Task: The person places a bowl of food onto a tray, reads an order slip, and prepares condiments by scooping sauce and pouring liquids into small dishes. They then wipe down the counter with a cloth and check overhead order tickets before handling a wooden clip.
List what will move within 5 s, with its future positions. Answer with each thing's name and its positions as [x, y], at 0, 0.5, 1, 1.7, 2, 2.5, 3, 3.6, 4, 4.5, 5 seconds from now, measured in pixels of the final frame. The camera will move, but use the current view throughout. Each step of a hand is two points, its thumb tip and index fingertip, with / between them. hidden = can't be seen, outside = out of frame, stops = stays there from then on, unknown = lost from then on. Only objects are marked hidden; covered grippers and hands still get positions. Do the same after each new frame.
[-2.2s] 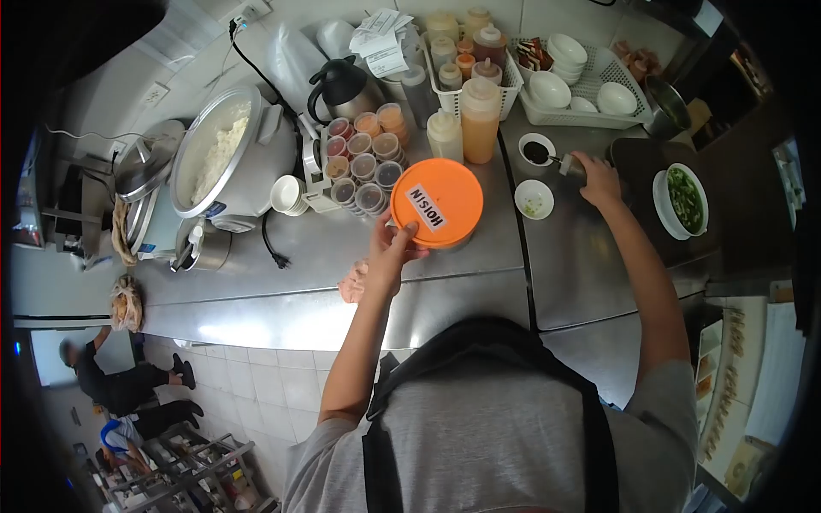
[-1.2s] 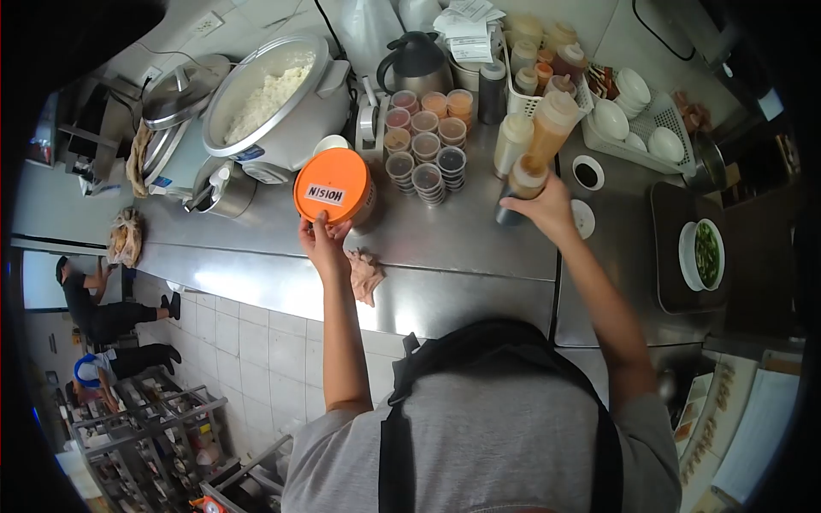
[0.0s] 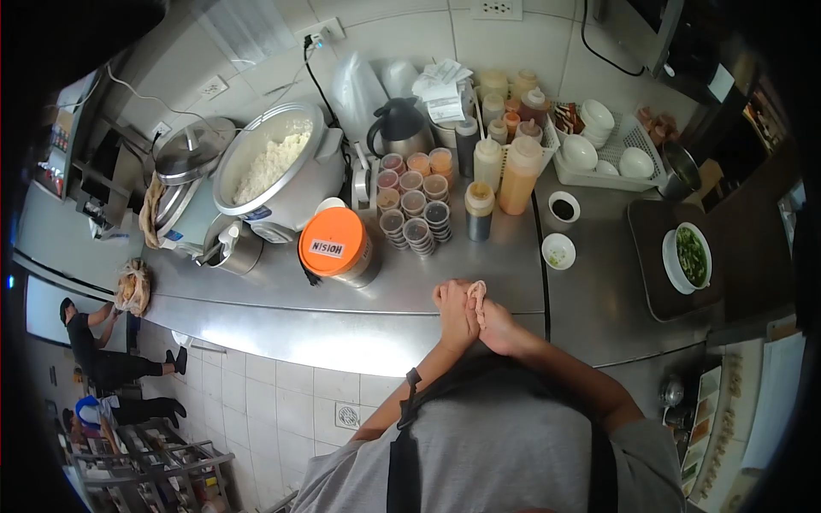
pink cloth: [475, 299] [454, 301] [448, 307] stops
brown towel: [151, 209] [151, 209] [151, 209] [140, 188] [128, 192] [133, 338] [185, 311] [189, 282] [186, 273] [141, 183] [160, 183]
small steel rice cooker lid: [194, 149] [194, 149] [194, 149] [194, 149] [194, 149] [176, 151] [243, 108] [275, 103] stops
left hand: [474, 298]/[476, 283] [439, 287]/[436, 280] [194, 234]/[193, 229] [110, 193]/[115, 190] [101, 205]/[105, 194] [123, 321]/[127, 319] [167, 314]/[171, 314] [185, 271]/[187, 266] [185, 257]/[183, 246] [145, 175]/[129, 173] [258, 323]/[260, 317]
right hand: [471, 293]/[465, 301] [460, 305]/[450, 301] [458, 297]/[456, 263] [239, 281]/[243, 271] [191, 223]/[184, 205] [183, 159]/[164, 151] [216, 105]/[215, 104] [157, 215]/[149, 200] [157, 286]/[159, 274] [171, 292]/[166, 282] [270, 373]/[273, 367]

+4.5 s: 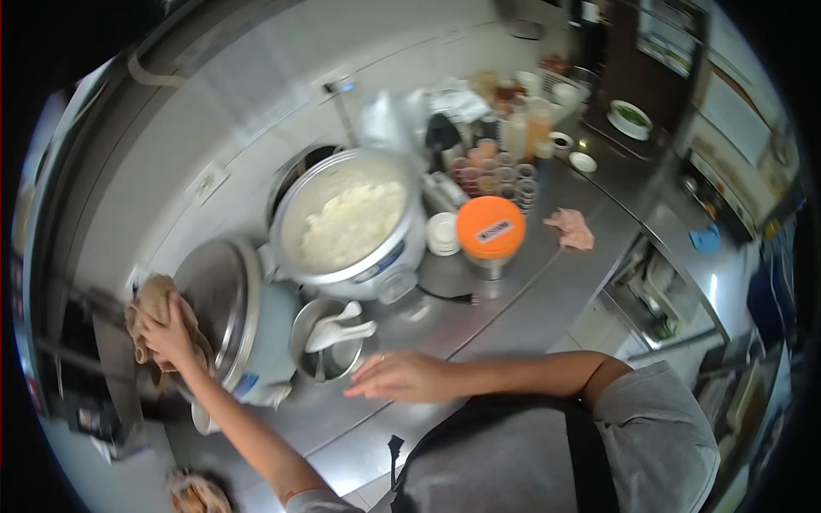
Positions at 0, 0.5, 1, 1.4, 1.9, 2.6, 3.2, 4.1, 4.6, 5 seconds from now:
brown towel: [164, 323] [194, 312] [194, 312] [194, 312] [194, 312] [194, 312] [194, 312] [194, 312] hidden hidden
left hand: [170, 302]/[139, 312] [539, 292]/[538, 284] [685, 247]/[685, 248] [681, 220]/[677, 232] [648, 116]/[647, 101] outside outside [619, 50]/[621, 50] [662, 253]/[661, 265] [668, 291]/[661, 300]
right hand: [372, 398]/[351, 391] [569, 341]/[564, 336] [672, 291]/[667, 286] [670, 263]/[666, 258] [655, 224]/[650, 220] [662, 208]/[657, 205] [662, 203]/[657, 202] [656, 211]/[652, 211] [664, 268]/[661, 277] [639, 343]/[639, 347]

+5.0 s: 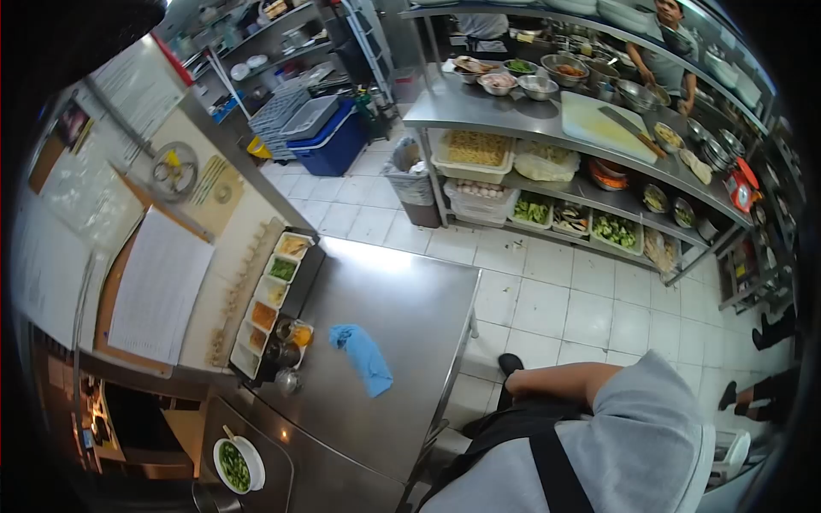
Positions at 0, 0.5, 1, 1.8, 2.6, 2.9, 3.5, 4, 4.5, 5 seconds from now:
left hand: [464, 409]/[471, 407] [483, 379]/[486, 380] [502, 355]/[500, 359] [482, 397]/[481, 397] [441, 475]/[429, 463] [437, 484]/[422, 465] [450, 462]/[438, 444] [440, 465]/[425, 460] [402, 466]/[387, 457] [443, 449]/[439, 435]
right hand: [518, 401]/[517, 393] [529, 393]/[527, 390] [557, 355]/[555, 357] [543, 295]/[546, 297] [434, 282]/[434, 271] [431, 282]/[432, 273] [432, 280]/[432, 274] stops

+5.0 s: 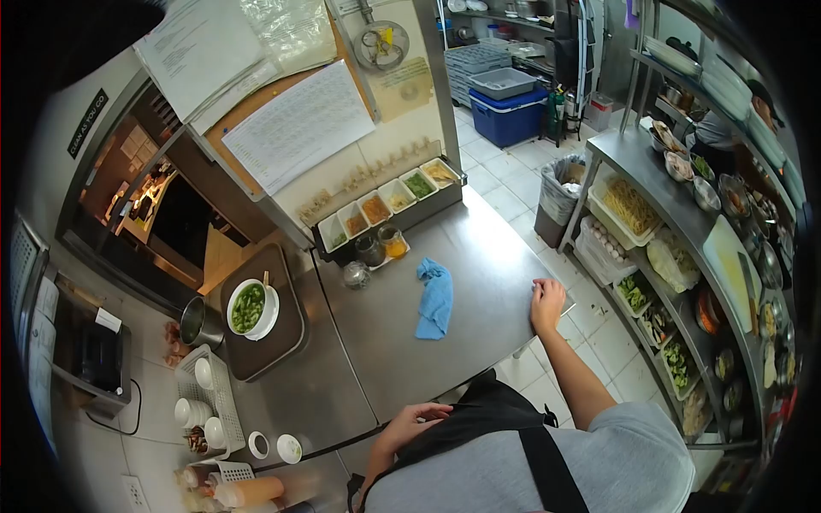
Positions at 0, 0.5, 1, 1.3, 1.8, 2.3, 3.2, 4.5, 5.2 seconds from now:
left hand: [444, 420]/[449, 406] [428, 398]/[430, 388] [413, 387]/[416, 387] [407, 383]/[411, 385] [401, 379]/[408, 381] stops

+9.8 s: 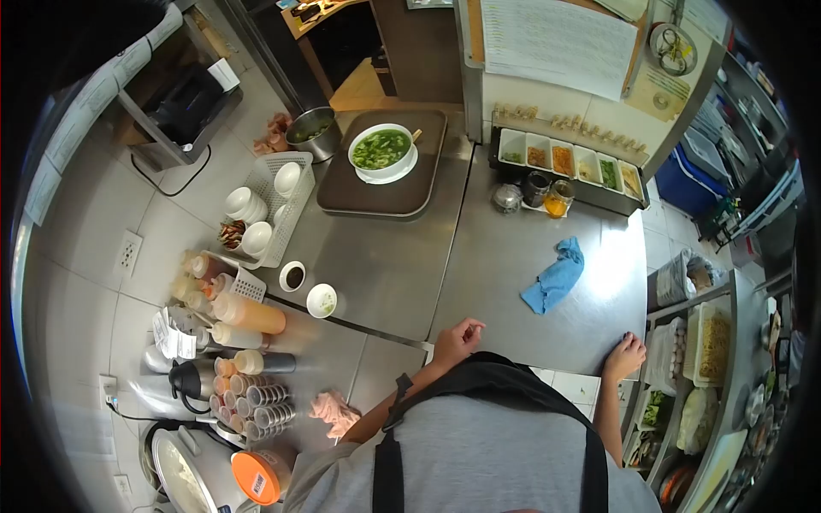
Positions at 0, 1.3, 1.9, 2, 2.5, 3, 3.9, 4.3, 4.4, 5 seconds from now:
left hand: [480, 330]/[481, 326] [442, 307]/[443, 303] [444, 305]/[444, 301] stops
right hand: [629, 337]/[632, 337] [476, 159]/[494, 144] [493, 149]/[505, 134] [488, 145]/[497, 130] [492, 138]/[498, 130] [508, 178]/[509, 166] [552, 264]/[564, 241] [633, 330]/[646, 335] [641, 336]/[642, 347] [649, 340]/[640, 348]

